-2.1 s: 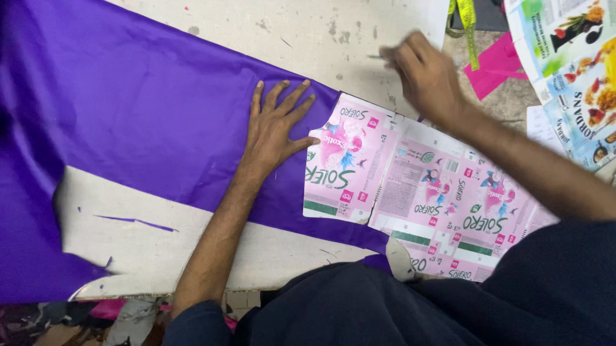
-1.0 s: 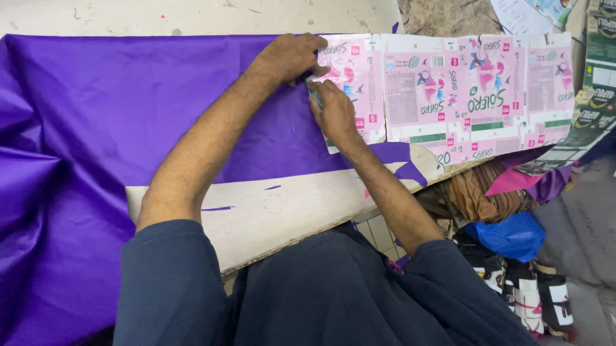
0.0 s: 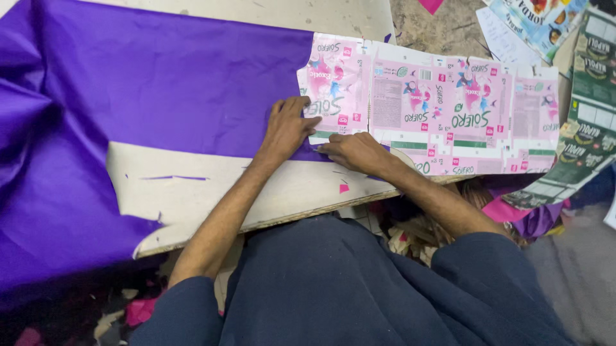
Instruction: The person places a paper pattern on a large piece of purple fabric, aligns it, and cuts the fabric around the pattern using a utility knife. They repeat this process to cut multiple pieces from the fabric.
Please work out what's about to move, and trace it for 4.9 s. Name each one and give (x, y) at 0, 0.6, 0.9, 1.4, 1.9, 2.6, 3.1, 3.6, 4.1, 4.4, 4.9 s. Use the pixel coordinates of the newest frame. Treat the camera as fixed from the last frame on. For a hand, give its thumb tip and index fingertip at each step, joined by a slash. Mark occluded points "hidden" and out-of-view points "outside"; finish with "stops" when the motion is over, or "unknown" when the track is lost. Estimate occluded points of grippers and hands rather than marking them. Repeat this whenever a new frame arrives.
light blue utility knife: (325, 152) (332, 136) (329, 135) (332, 135) (396, 141) (386, 192) (369, 165) stops
pink Solero cardboard pattern: (428, 108) (458, 116) (461, 114) (461, 111) (467, 113) (475, 121) (467, 108) (444, 88) (442, 84) (444, 95) (445, 107)
left hand: (313, 132)/(320, 120) (309, 134)/(327, 122) (327, 151)/(328, 127) (323, 150)/(332, 129) (325, 153)/(331, 133) (322, 143)/(332, 129) (342, 131)/(331, 122) (339, 99)/(359, 65) (336, 104)/(360, 64) (334, 129)/(361, 64) (339, 131)/(352, 88)
right hand: (332, 157)/(319, 149) (344, 147)/(331, 142) (343, 147)/(332, 141) (360, 145)/(346, 139) (411, 152)/(397, 144) (405, 202)/(396, 192) (385, 147)/(385, 131) (363, 99)/(379, 69) (365, 81)/(380, 48) (389, 168)/(384, 147) (476, 171)/(480, 171)

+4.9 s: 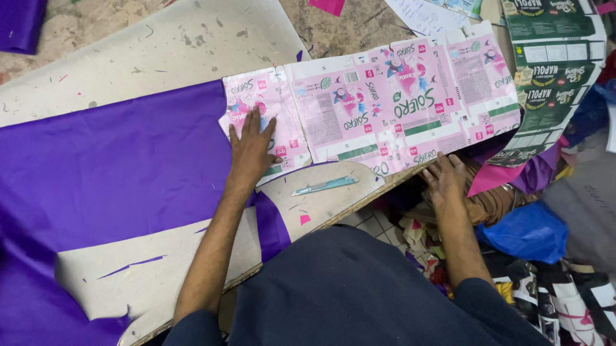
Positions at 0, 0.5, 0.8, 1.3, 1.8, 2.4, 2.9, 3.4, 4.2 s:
pink Solero cardboard pattern: (375, 104) (376, 102) (378, 105) (391, 87) (437, 12) (415, 18) (418, 24) stops
left hand: (279, 162)/(274, 117) (286, 180)/(291, 169) (239, 150)/(235, 131) (219, 139)/(205, 115) (259, 153)/(248, 131) (267, 148)/(256, 126) (268, 153)/(265, 127) (268, 152)/(264, 126) (298, 100)/(297, 59)
right hand: (439, 153)/(446, 151) (436, 149)/(440, 146) (449, 143)/(452, 143) (473, 103)/(470, 94) (531, 37)/(533, 27) (418, 37)/(395, 48) (398, 100)/(395, 95) (338, 160)/(326, 155) (341, 163)/(324, 155)

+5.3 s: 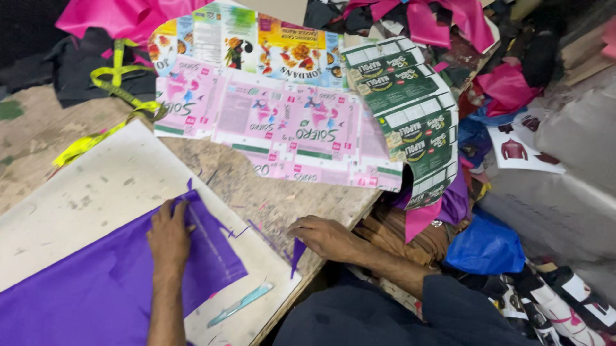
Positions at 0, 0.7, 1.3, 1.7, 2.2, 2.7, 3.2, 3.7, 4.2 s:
green Napoli cardboard pattern: (406, 113) (414, 107) (408, 97) (448, 1) outside (319, 170) stops
yellow and white Magnum cardboard piece: (274, 8) (274, 8) (274, 8) (274, 8) (274, 8) (274, 8) (274, 8) outside outside
left hand: (194, 228)/(183, 203) (198, 223)/(194, 187) (196, 226)/(191, 191) (196, 223)/(191, 190) (197, 221)/(191, 189) (199, 221)/(192, 190) (193, 222)/(191, 189) (193, 215)/(188, 184) (197, 222)/(180, 183)
right hand: (303, 240)/(290, 233) (440, 94)/(460, 78) (426, 95)/(455, 75) (465, 3)/outside outside (354, 57)/(345, 48) (320, 42)/(313, 25) (284, 7)/outside outside

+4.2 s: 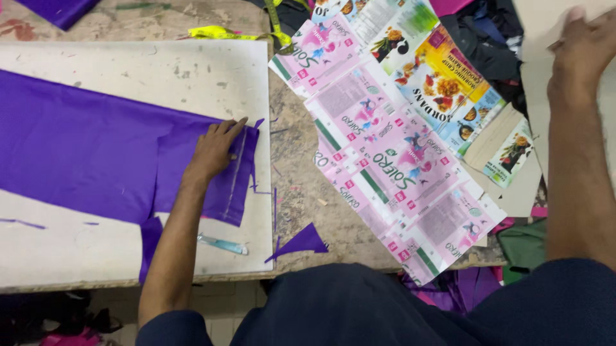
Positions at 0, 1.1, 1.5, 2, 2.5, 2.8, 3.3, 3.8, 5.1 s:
yellow and white Magnum cardboard piece: (582, 24) (214, 190) (131, 185) (183, 176) (200, 181) (200, 183) (202, 185) (202, 188) (207, 190)
left hand: (232, 159)/(244, 119) (225, 169)/(238, 141) (218, 155)/(231, 135) (215, 161)/(228, 133) (218, 160)/(237, 144) (218, 157)/(240, 145) (219, 156)/(242, 145) (218, 185)/(238, 145) (219, 180)/(240, 144)
right hand: (539, 40)/outside (279, 219)/(293, 206) (226, 228)/(246, 215) (215, 222)/(212, 210) (221, 222)/(218, 211) (221, 223)/(217, 212) (225, 238)/(219, 215) (228, 239)/(222, 226) (233, 233)/(230, 188)

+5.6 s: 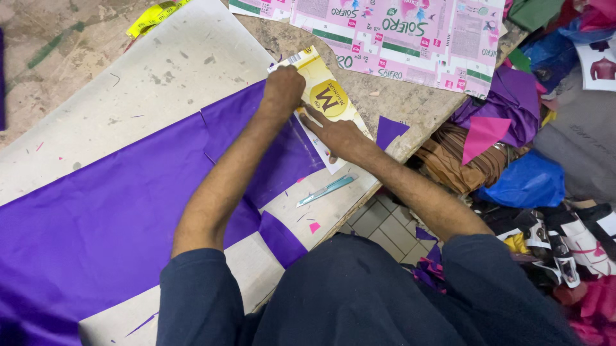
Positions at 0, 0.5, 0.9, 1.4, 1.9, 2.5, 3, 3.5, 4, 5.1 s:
light blue utility knife: (325, 190) (314, 200) (321, 167) hidden hidden hidden (354, 189) (324, 133) (344, 105) (352, 112)
yellow and white Magnum cardboard piece: (322, 101) (324, 109) (324, 106) (328, 99) (329, 110) (324, 109) (325, 105) (323, 79) (325, 51) (321, 60)
small purple fabric panel with chalk line: (265, 144) (265, 144) (265, 144) (265, 144) (265, 144) (265, 144) (265, 144) (264, 122) (277, 89) (224, 259)
left hand: (301, 104)/(292, 85) (320, 134)/(308, 70) (327, 104)/(318, 72) (323, 108)/(324, 79) (321, 110)/(328, 75) (322, 119)/(335, 65) (307, 119)/(311, 58) (244, 72)/(238, 60) (234, 75)/(225, 62) (200, 262)/(190, 246)
right hand: (337, 152)/(304, 116) (330, 204)/(321, 190) (321, 180)/(318, 163) (278, 93)/(275, 79) (278, 91)/(276, 81) (318, 147)/(315, 137) (360, 199)/(352, 179) (335, 140)/(333, 124) (348, 114)/(347, 99) (264, 230)/(244, 196)

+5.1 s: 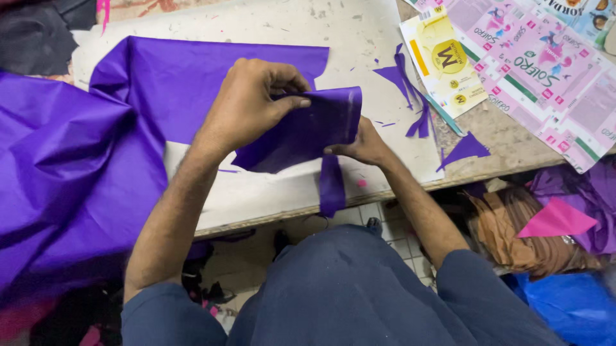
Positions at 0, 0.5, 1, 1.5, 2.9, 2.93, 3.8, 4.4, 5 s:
small purple fabric panel with chalk line: (303, 130) (276, 113) (280, 125) (282, 132) (279, 122) (280, 116) (288, 114) (284, 115) (285, 119)
left hand: (303, 99)/(304, 85) (265, 60)/(268, 42) (230, 109)/(232, 88) (240, 94)/(236, 76) (246, 57)/(245, 54) (247, 53)/(245, 50) (285, 65)/(294, 56) (289, 73)/(297, 51) (292, 73)/(302, 56)
right hand: (328, 150)/(330, 116) (284, 149)/(290, 141) (293, 151)/(296, 148) (285, 157)/(299, 142) (295, 141)/(297, 138) (296, 139)/(297, 135) (300, 125)/(302, 121) stops

